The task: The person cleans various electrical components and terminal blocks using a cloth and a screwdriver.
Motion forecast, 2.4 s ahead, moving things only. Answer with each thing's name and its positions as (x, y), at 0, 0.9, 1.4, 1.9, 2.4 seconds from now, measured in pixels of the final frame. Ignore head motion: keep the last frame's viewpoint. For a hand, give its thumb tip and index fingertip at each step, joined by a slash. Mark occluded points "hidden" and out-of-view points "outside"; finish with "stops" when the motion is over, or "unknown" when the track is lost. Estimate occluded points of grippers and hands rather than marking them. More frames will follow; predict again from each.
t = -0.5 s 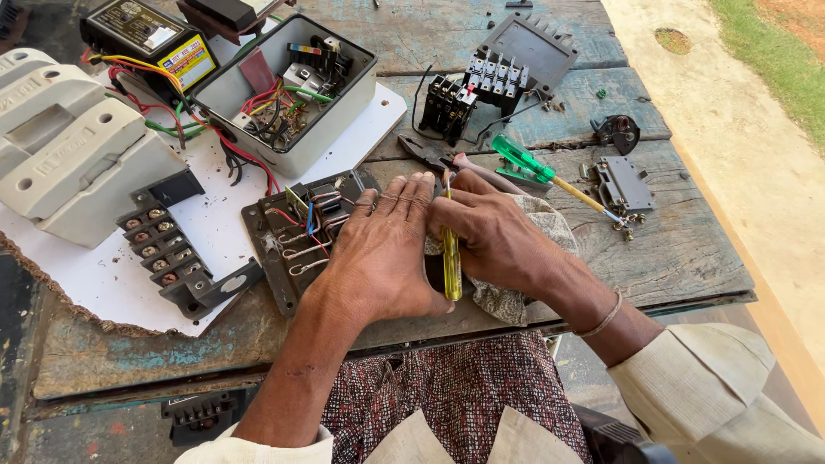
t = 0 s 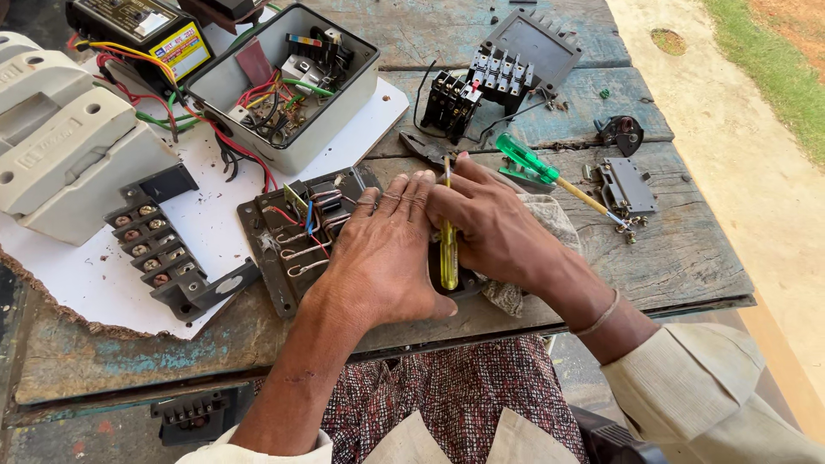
yellow-handled screwdriver: (449, 238) (569, 194) (531, 219) (563, 219) (554, 235)
dirty grey cloth: (531, 245) (541, 220) (513, 270) (535, 255) (536, 293)
black terminal block: (464, 273) (464, 273) (502, 260) (562, 281) (532, 263)
left hand: (445, 315)/(425, 174) (446, 315)/(440, 171) (474, 332)/(445, 185) (505, 351)/(484, 211) (493, 324)/(452, 192)
right hand: (445, 235)/(449, 218) (538, 169)/(581, 167) (486, 203)/(497, 199) (520, 185)/(549, 185) (495, 224)/(524, 219)

